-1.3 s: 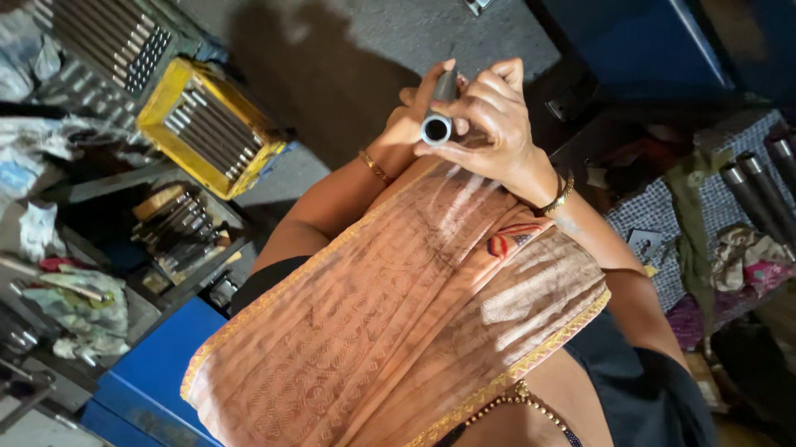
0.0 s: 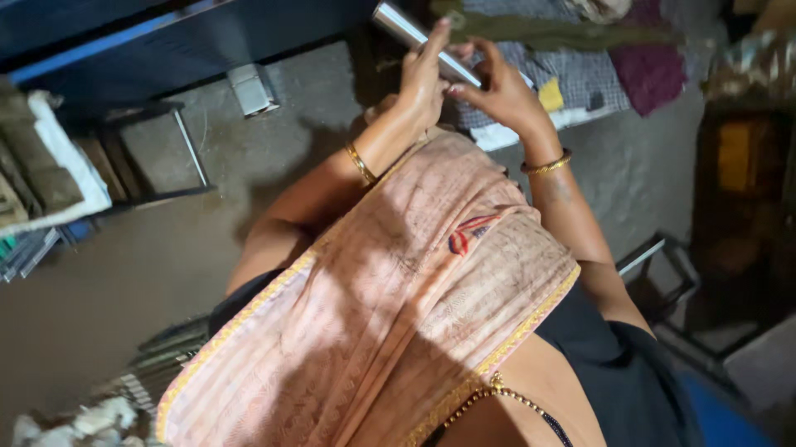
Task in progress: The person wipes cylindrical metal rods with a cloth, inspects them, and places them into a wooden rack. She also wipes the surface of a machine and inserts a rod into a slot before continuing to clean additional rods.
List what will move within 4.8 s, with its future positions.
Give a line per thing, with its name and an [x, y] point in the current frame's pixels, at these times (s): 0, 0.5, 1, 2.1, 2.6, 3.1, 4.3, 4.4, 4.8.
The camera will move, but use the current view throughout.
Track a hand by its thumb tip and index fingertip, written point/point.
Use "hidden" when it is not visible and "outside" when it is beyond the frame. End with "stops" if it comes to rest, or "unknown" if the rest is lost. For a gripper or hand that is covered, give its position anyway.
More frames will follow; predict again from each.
shiny steel tube: [427, 46] [576, 159] [550, 158] [531, 134] [533, 118] [529, 118] [552, 14] outside [388, 50]
small flat metal gauge: [525, 81] [508, 96] [501, 104] [498, 97] [499, 92] [506, 97] stops
left hand: [450, 31]/[457, 42] [499, 109]/[515, 80] [499, 107]/[522, 68] [544, 47]/[525, 77] [553, 35]/[541, 60] [558, 53]/[541, 83] [515, 117]/[505, 100] [500, 91]/[488, 80] [384, 120]/[379, 120]
right hand: [453, 94]/[471, 46] [559, 160]/[564, 169] [532, 170]/[537, 178] [530, 144]/[521, 151] [527, 138]/[532, 141] [511, 150]/[526, 148] [540, 38]/[526, 35] [526, 17]/[514, 10] outside

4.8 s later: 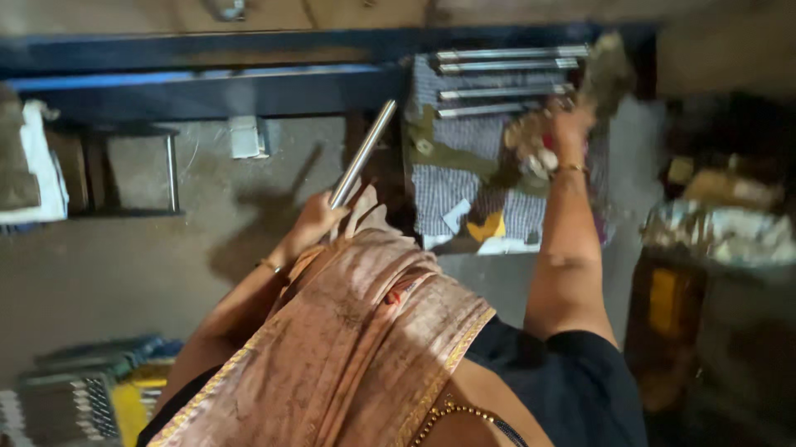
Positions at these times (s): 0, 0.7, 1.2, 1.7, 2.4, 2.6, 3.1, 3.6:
shiny steel tube: [362, 155] [213, 174] [54, 170] outside outside outside outside hidden
dirty beige rag: [606, 75] [603, 57] [413, 109] [238, 131] [251, 136] [244, 124] [237, 128] [166, 165]
left hand: [346, 210]/[342, 208] [252, 193]/[253, 201] [99, 163]/[103, 168] outside outside outside outside [57, 207]/[51, 204]
right hand: [549, 87]/[575, 78] [622, 37]/[610, 34] [445, 60]/[428, 58] [261, 84]/[249, 94] [263, 85]/[254, 100] [256, 82]/[247, 98] [239, 74]/[232, 92] [135, 106]/[138, 130]

